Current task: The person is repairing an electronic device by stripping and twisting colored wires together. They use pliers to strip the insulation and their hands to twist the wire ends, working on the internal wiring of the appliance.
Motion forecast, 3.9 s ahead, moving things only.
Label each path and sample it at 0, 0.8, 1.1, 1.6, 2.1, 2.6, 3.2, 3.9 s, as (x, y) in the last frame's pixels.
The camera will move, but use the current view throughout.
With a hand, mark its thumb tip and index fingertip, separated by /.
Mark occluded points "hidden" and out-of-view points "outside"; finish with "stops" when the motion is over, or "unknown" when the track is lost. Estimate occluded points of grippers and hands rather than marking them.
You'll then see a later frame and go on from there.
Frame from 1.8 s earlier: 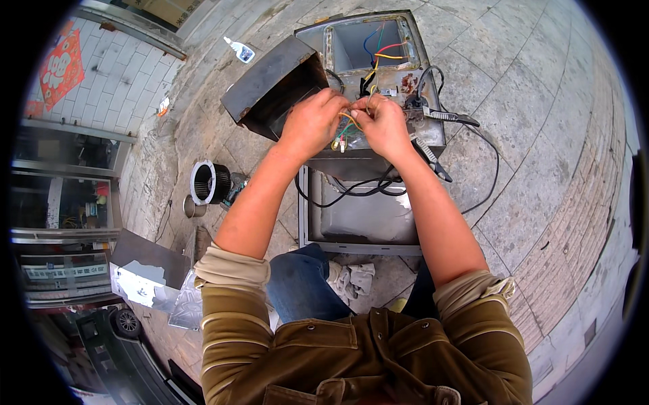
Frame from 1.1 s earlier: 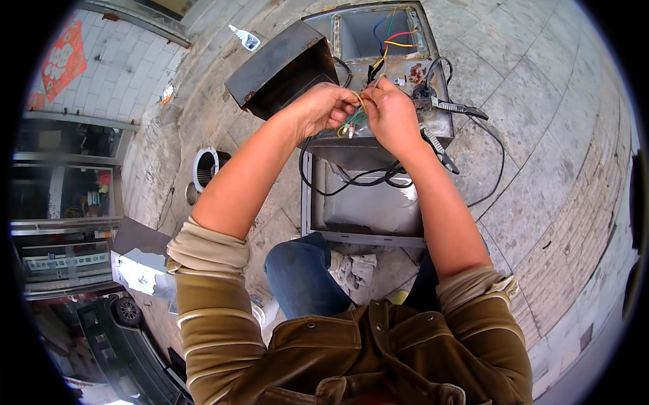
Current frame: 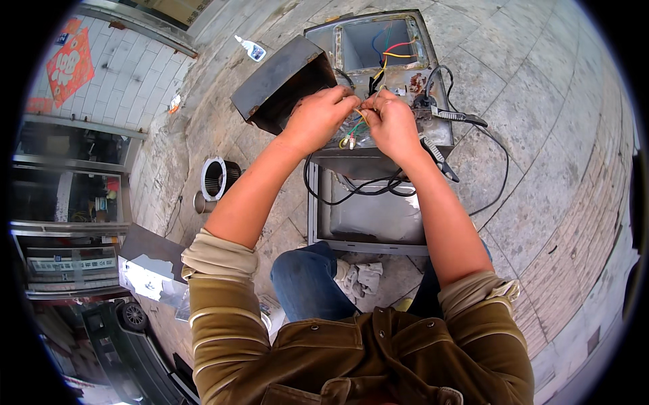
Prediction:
left hand: (348, 114)/(353, 102) (348, 115)/(352, 106) (357, 103)/(353, 115) (354, 111)/(351, 104) (350, 109)/(350, 103) (354, 102)/(347, 108) (349, 108)/(346, 102) (354, 103)/(356, 109)

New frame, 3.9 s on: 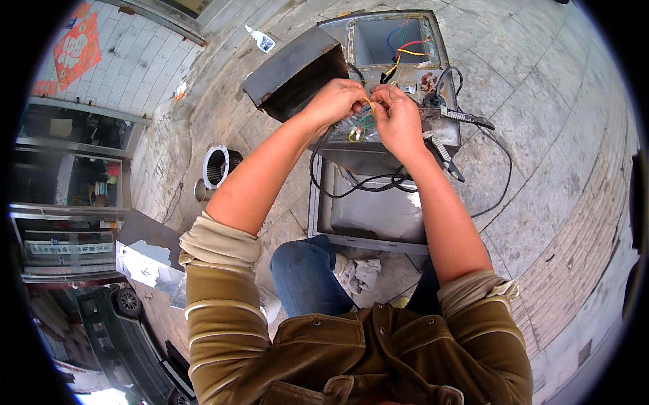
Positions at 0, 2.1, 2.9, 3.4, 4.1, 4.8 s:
black-handled wire stripping pliers: (442, 113) (442, 113) (442, 113) (409, 91) (409, 91) (406, 95)
black power cord: (378, 182) (382, 179) (384, 172) (378, 168) (381, 167) (385, 168)
yellow-green wire with white cap: (360, 125) (366, 102) (320, 120) stops
left hand: (365, 97)/(367, 103) (383, 107)/(373, 97) (379, 95)/(377, 89) (373, 95)/(371, 91) (384, 99)/(382, 94) (388, 100)/(387, 97)
right hand: (376, 104)/(375, 99) (383, 93)/(383, 92) (446, 160)/(466, 100) (417, 138)/(412, 125) (410, 105)/(413, 110) (406, 112)/(413, 114)

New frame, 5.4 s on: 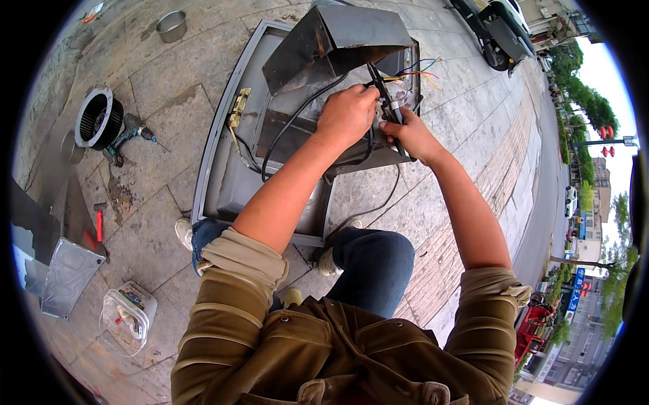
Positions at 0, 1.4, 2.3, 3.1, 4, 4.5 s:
black-handled wire stripping pliers: (388, 106) (426, 137) (406, 124) (426, 135) (426, 135) (425, 149)
black power cord: (351, 163) (331, 180) (338, 175) (346, 179) (354, 181) (356, 190)
yellow-green wire with white cap: (398, 111) (398, 111) (398, 120) (413, 133) (456, 127) (437, 144)
left hand: (374, 103)/(374, 99) (331, 111)/(344, 85) (340, 120)/(346, 99) (339, 117)/(344, 105) (380, 131)/(380, 124) (392, 154)/(399, 147)
right hand: (381, 125)/(384, 124) (410, 154)/(442, 142) (381, 138)/(419, 119) (384, 136)/(392, 122) (381, 140)/(390, 127) (410, 172)/(431, 153)

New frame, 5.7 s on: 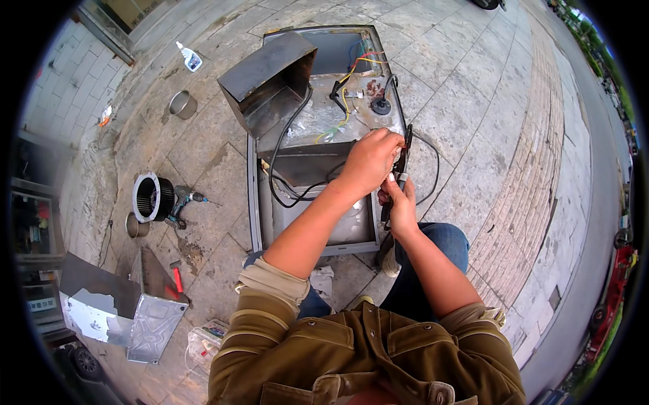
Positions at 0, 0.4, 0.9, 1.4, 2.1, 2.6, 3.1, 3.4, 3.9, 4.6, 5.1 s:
black-handled wire stripping pliers: (401, 170) (401, 161) (402, 164) (432, 173) (391, 168) (389, 169) (389, 169) (390, 168) (421, 176) hidden hidden
black power cord: (316, 186) (313, 186) (313, 187) (349, 190) (349, 186) (349, 185) (351, 186) (343, 187) (344, 184) (344, 175) (344, 182)
left hand: (397, 148)/(400, 143) (395, 143)/(400, 137) (394, 144)/(399, 138) (382, 133)/(383, 126) (374, 135)/(371, 129) (371, 137)/(369, 132) (374, 139)/(370, 133) (378, 144)/(365, 139) (362, 126)/(361, 119) (348, 120)/(344, 117) (346, 85)/(333, 69)
right hand: (388, 174)/(387, 179) (389, 168)/(391, 166) (390, 173)/(392, 166) (439, 162)/(426, 165) (384, 179)/(377, 174) (377, 187)/(380, 177) (375, 187)/(389, 179) (380, 185)/(397, 178) (422, 153)/(414, 158) (368, 121)/(376, 97) (358, 114)/(350, 112)

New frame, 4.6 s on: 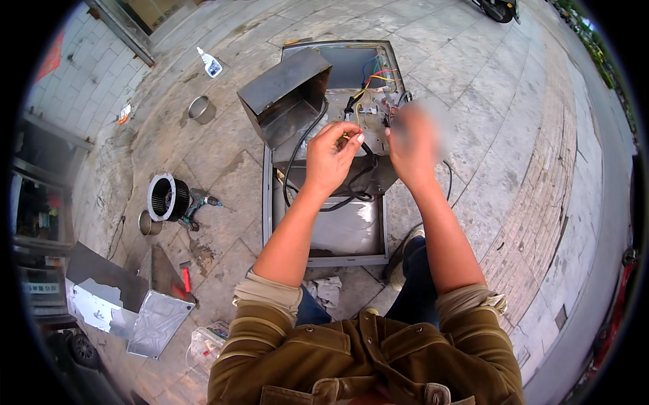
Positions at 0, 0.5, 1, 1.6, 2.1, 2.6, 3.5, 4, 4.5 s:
black power cord: (355, 188) (355, 195) (360, 198) (359, 200) (362, 201) stops
red, yellow and blue wire bundle: (370, 80) (367, 79) (350, 115) (388, 83) (382, 72) (388, 107) (384, 108) (382, 117) (379, 113)
left hand: (360, 136)/(357, 132) (360, 101)/(348, 84) (355, 134)/(341, 97) (375, 82)/(374, 72) (371, 81)/(364, 72) (382, 110)/(378, 102) (369, 122)/(372, 115) (371, 112)/(385, 104) (379, 101)/(395, 95)
right hand: (381, 137)/(388, 114) (370, 130)/(363, 128) (379, 128)/(372, 125) (374, 129)/(369, 124) (379, 126)/(371, 122) (378, 123)/(371, 120) (378, 118)/(374, 114) stops

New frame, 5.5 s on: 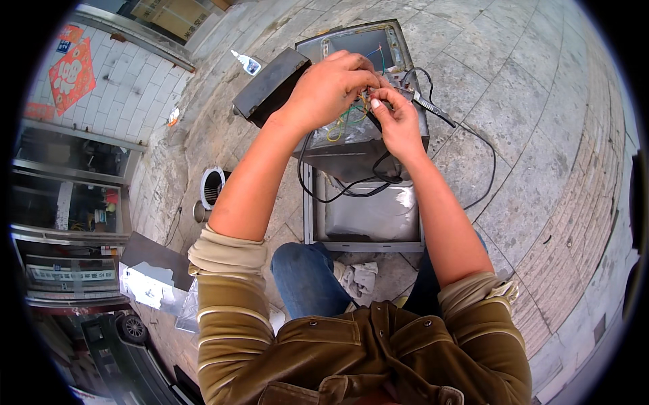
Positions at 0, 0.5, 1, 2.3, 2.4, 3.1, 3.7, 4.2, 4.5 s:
red, yellow and blue wire bundle: (368, 95) (368, 95) (363, 101) (364, 110) (363, 110) (359, 112) (360, 108) stops
left hand: (361, 87)/(373, 80) (358, 98)/(365, 93) (357, 98)/(361, 92) (357, 107)/(357, 102) (358, 107)/(356, 102) (356, 112)/(355, 105) (344, 110)/(352, 103) (344, 103)/(338, 106) (348, 114)/(349, 105)
right hand: (372, 102)/(368, 101) (368, 103)/(364, 103) (365, 104)/(361, 101) (368, 111)/(365, 106) (369, 111)/(366, 106) (365, 113)/(363, 109) stops

